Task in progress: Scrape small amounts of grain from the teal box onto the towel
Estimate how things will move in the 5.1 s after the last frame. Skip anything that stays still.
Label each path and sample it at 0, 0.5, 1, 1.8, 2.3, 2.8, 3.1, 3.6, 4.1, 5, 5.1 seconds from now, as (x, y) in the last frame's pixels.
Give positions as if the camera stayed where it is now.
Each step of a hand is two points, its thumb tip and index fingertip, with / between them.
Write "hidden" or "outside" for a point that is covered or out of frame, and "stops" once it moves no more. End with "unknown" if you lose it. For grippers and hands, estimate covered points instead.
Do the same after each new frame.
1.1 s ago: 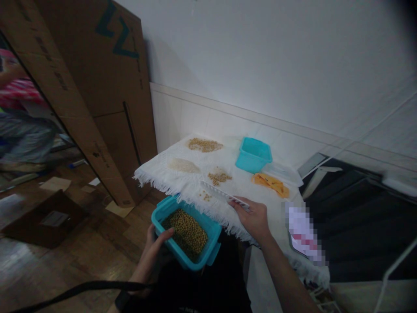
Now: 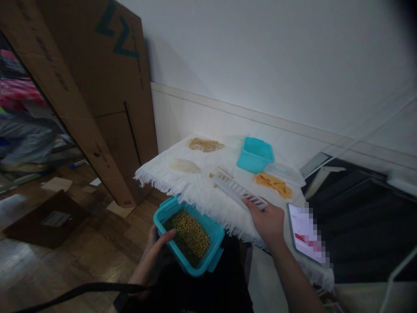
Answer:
white slotted plastic scraper: (239, 191) (241, 189) (244, 193) (241, 199) (235, 204) (239, 191) (232, 186) (226, 202) (237, 191) (237, 186) (239, 186)
right hand: (245, 199)/(242, 199) (248, 196)/(246, 197) (248, 199)/(247, 202) (246, 205)/(244, 207) (239, 210)/(236, 209) (244, 199)/(242, 201) (237, 191)/(236, 194) (234, 203)/(229, 203) (244, 197)/(241, 196) (243, 191)/(241, 192) (244, 191)/(243, 192)

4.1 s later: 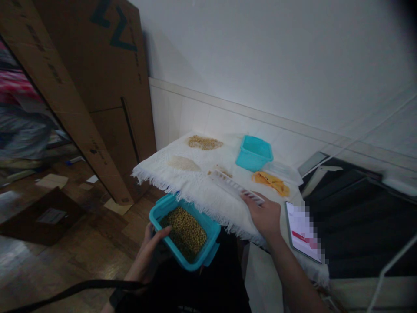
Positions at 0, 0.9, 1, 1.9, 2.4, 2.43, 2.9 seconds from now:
white slotted plastic scraper: (236, 189) (236, 184) (238, 185) (241, 192) (236, 195) (234, 194) (218, 209)
right hand: (243, 195)/(240, 194) (242, 189)/(240, 190) (243, 189)/(242, 191) (248, 197)/(246, 200) (240, 200)/(237, 202) (239, 200)/(236, 201) (226, 210)/(221, 209)

